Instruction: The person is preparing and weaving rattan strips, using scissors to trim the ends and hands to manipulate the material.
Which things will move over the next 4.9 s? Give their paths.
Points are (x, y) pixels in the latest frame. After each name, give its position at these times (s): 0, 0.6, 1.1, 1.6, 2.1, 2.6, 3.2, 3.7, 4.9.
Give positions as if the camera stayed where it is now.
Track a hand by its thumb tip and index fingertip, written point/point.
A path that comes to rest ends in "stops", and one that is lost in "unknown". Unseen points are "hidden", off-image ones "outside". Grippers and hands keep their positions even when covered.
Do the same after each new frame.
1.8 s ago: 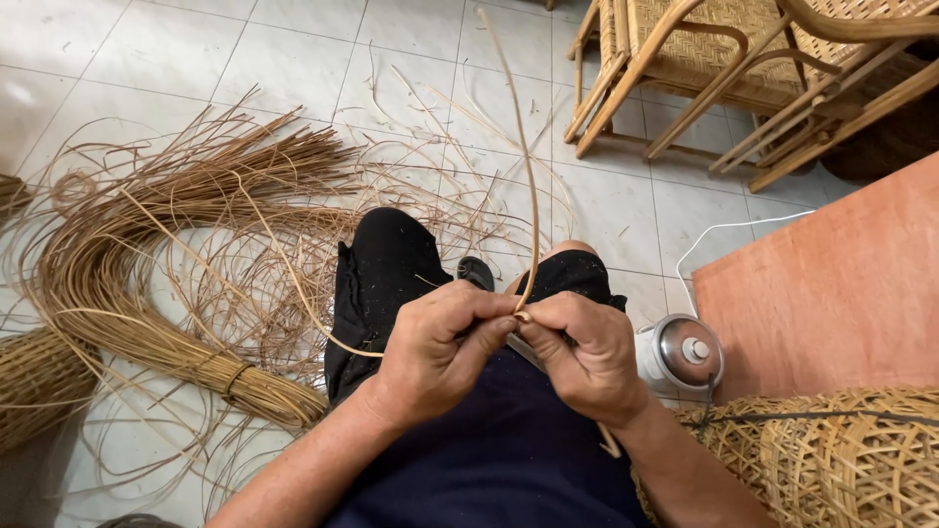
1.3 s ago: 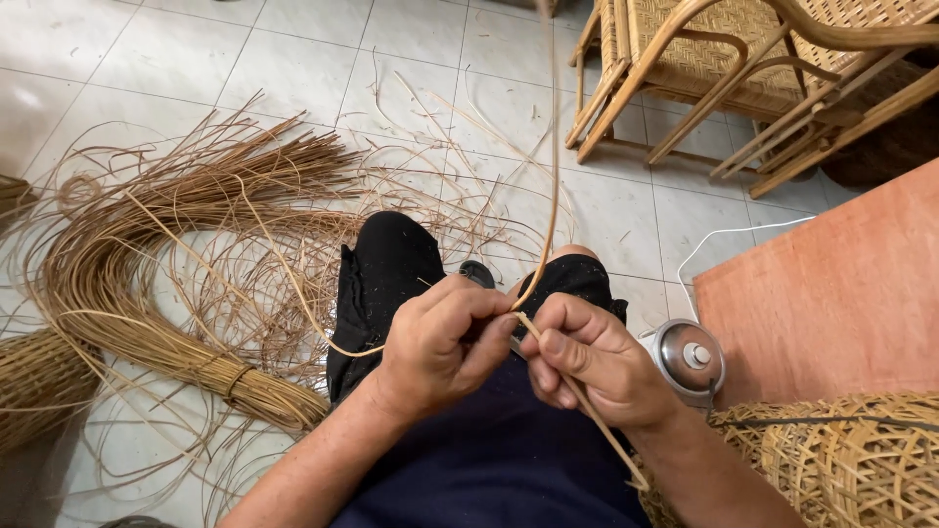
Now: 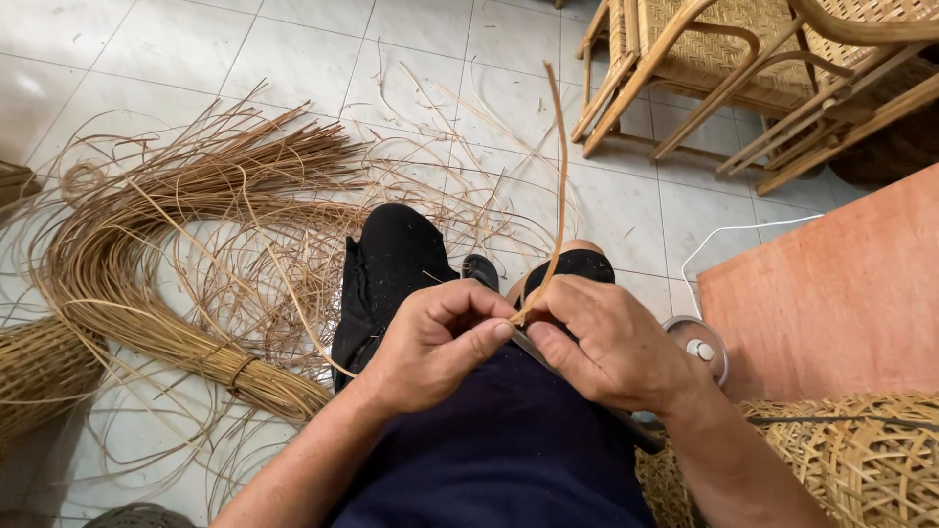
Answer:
long thin rattan strip: (519, 317) (524, 333) (459, 300) (535, 279) (550, 276) (509, 306) (499, 296) (547, 293) (548, 277)
left hand: (506, 332)/(510, 331) (514, 347)/(518, 350) (450, 309)/(459, 309) (529, 292)/(537, 279) (537, 274)/(543, 266) (533, 314)/(526, 309) (509, 283)/(525, 296) (554, 261)/(535, 283) (578, 294)/(543, 249)
right hand: (529, 323)/(538, 330) (538, 328)/(549, 360) (585, 309)/(590, 335) (551, 297)/(529, 305) (582, 281)/(558, 289) (534, 309)/(520, 326) (569, 297)/(545, 311) (595, 300)/(580, 316) (569, 281)/(567, 271)

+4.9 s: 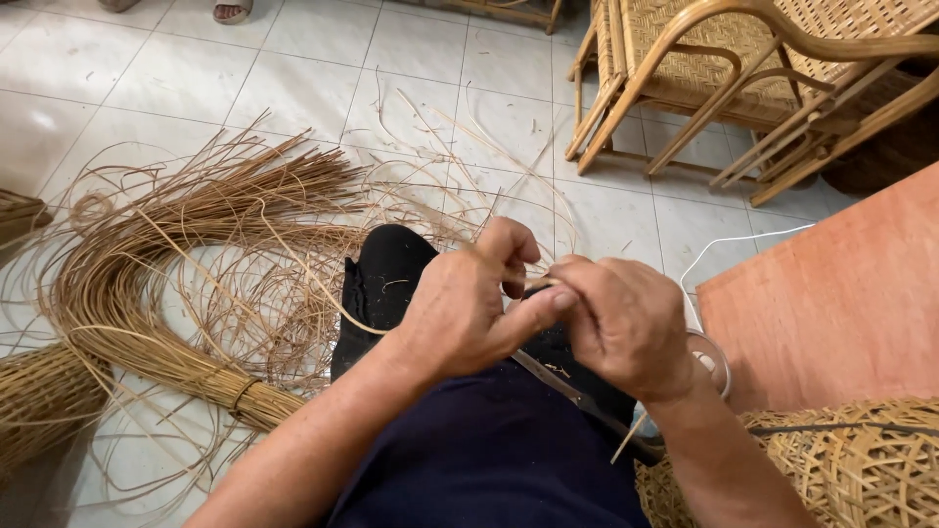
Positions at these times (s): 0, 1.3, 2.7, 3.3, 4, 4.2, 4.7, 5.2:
long thin rattan strip: (531, 283) (510, 289) (489, 303) (497, 293) (492, 298) (469, 278) (440, 289) (541, 294)
left hand: (560, 299)/(526, 256) (503, 262)/(511, 289) (519, 299)/(497, 309) (516, 287)/(533, 268) (536, 296)/(532, 305) (502, 273)/(504, 289) (390, 216)/(408, 241) (429, 301)/(422, 235)
right hand: (551, 286)/(550, 276) (536, 293)/(522, 278) (553, 290)/(560, 237) (593, 304)/(575, 299) (569, 326)/(537, 300) (565, 328)/(528, 302) (574, 310)/(536, 296) (576, 312)/(547, 301)

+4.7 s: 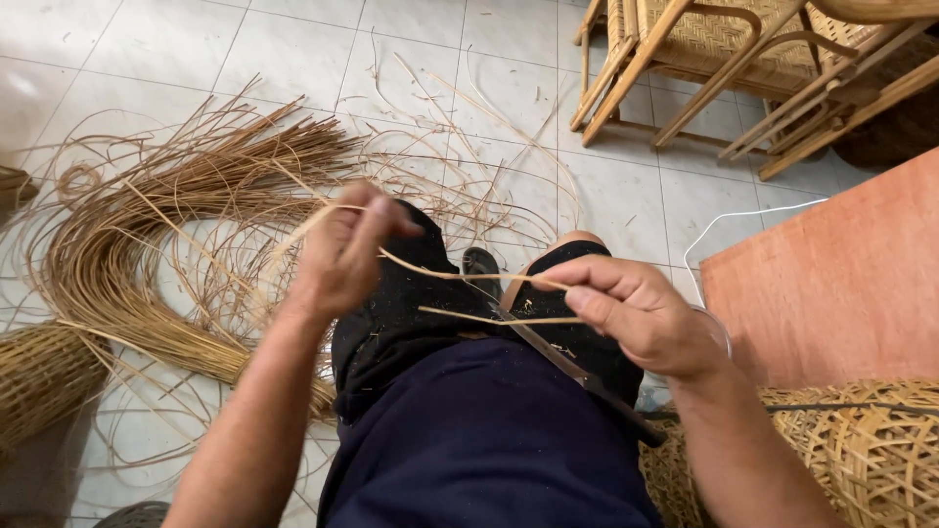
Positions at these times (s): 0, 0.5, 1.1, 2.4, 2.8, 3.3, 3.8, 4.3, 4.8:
long thin rattan strip: (440, 274) (544, 280) (541, 309) (516, 280) (533, 263) (527, 275) (533, 304) (526, 311) (509, 287)
knife with black handle: (572, 371) (572, 371) (572, 371) (571, 373) (595, 372) (553, 296) (541, 282) (531, 289) (560, 382)
left hand: (387, 198)/(407, 224) (429, 286)/(420, 218) (524, 314)/(530, 329) (544, 280)/(540, 284) (531, 271)/(520, 275) (531, 282)/(520, 285) (536, 310)/(526, 317) (527, 320)/(522, 324) (510, 293)/(503, 295)
right hand: (579, 296)/(539, 282) (580, 299)/(551, 287) (654, 302)/(632, 289) (608, 427)/(599, 388) (629, 435)/(604, 393) (570, 357)/(560, 313) (556, 344)/(551, 306) (554, 357)/(544, 324) (589, 417)/(586, 389)

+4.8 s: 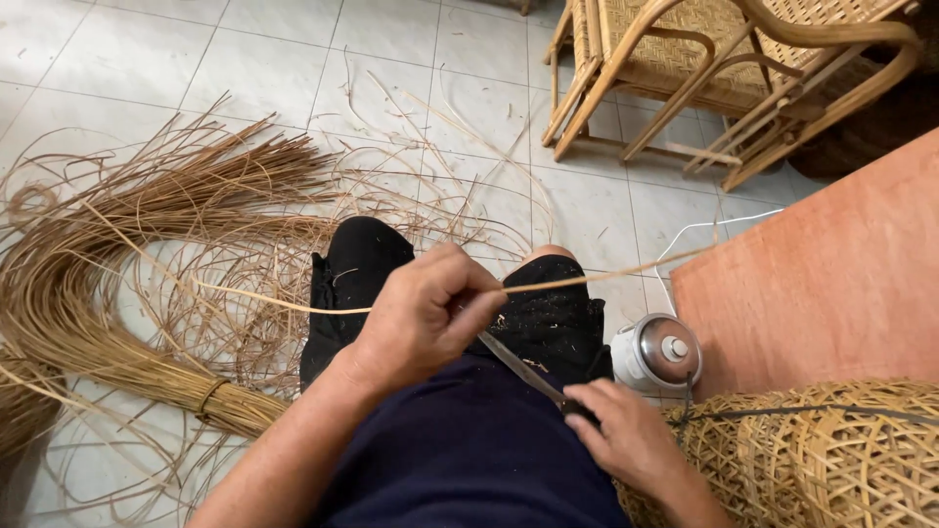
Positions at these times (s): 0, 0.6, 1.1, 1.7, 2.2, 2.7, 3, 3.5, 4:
long thin rattan strip: (491, 293) (551, 331) (543, 324) (532, 319) (528, 323) (523, 326) (506, 324) (465, 320) (441, 308)
left hand: (493, 299)/(487, 301) (529, 341)/(537, 333) (532, 333)/(529, 336) (523, 327)/(523, 335) (525, 330)/(526, 332) (516, 331)/(522, 339) (503, 328)/(505, 329) (456, 321)/(460, 326) (435, 315)/(445, 314)
right hand: (572, 421)/(569, 393) (583, 344)/(572, 333) (563, 314)/(587, 299) (541, 334)/(543, 316) (552, 320)/(534, 328) (557, 311)/(550, 327) (552, 319)/(549, 330) (555, 348)/(553, 356) (635, 254)/(625, 268)

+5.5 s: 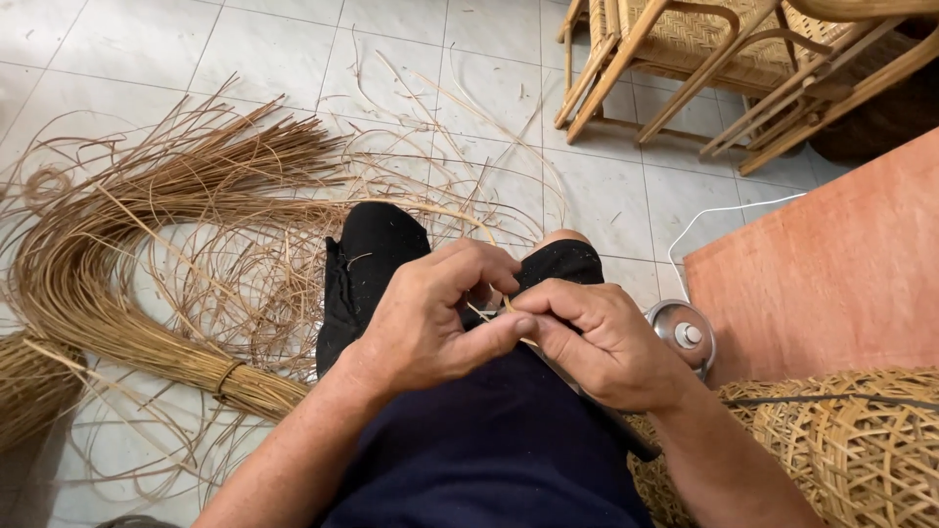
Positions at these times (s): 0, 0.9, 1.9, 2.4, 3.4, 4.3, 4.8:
long thin rattan strip: (499, 308) (495, 254) (517, 301) (531, 292) (529, 313) (550, 306) (543, 299)
left hand: (529, 318)/(514, 287) (471, 244)/(478, 273) (504, 289)/(493, 323) (523, 292)/(523, 302) (521, 320)/(527, 299) (600, 343)/(575, 297) (537, 267)/(549, 278)
right hand: (530, 319)/(511, 333) (539, 274)/(516, 281) (610, 295)/(591, 303) (573, 295)/(582, 300) (635, 288)/(611, 276) (584, 310)/(595, 328) (583, 306)/(574, 316)

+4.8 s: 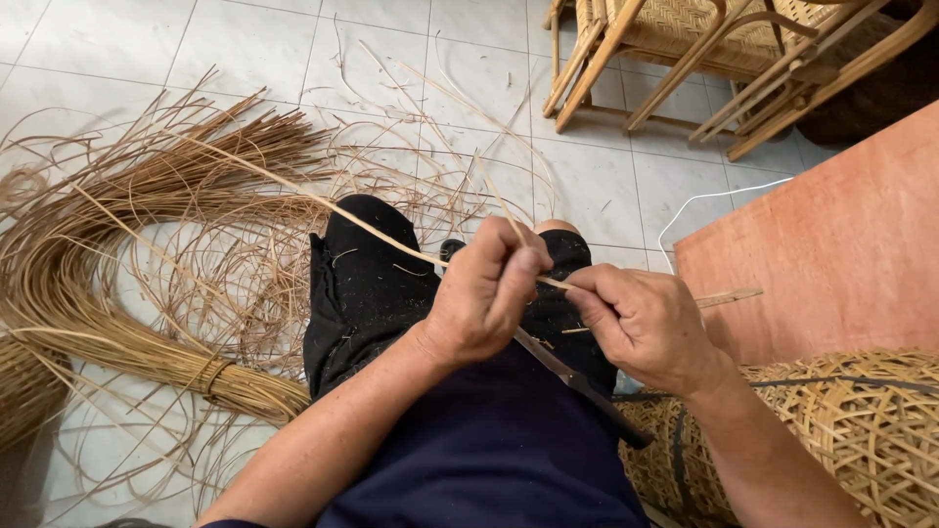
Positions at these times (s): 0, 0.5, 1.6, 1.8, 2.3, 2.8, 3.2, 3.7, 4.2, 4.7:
long thin rattan strip: (536, 279) (512, 286) (473, 296) (472, 280) (476, 283) (450, 271) (493, 286) (495, 274) (497, 268) (490, 216)
left hand: (529, 246)/(541, 258) (546, 283)/(526, 285) (514, 297)/(482, 313) (546, 296)/(508, 300) (479, 269)/(460, 305) (461, 242)/(424, 256) (513, 291)/(502, 299) (509, 281)/(513, 273) (505, 275)/(513, 272) (495, 226)/(512, 211)
right hand: (574, 285)/(566, 296) (579, 296)/(576, 304) (526, 305)/(520, 285) (545, 292)/(548, 291) (579, 288)/(572, 296) (577, 297)/(567, 320) (572, 280)/(584, 301) (577, 285)/(565, 282) (568, 268)/(564, 233) (583, 422)/(571, 379)

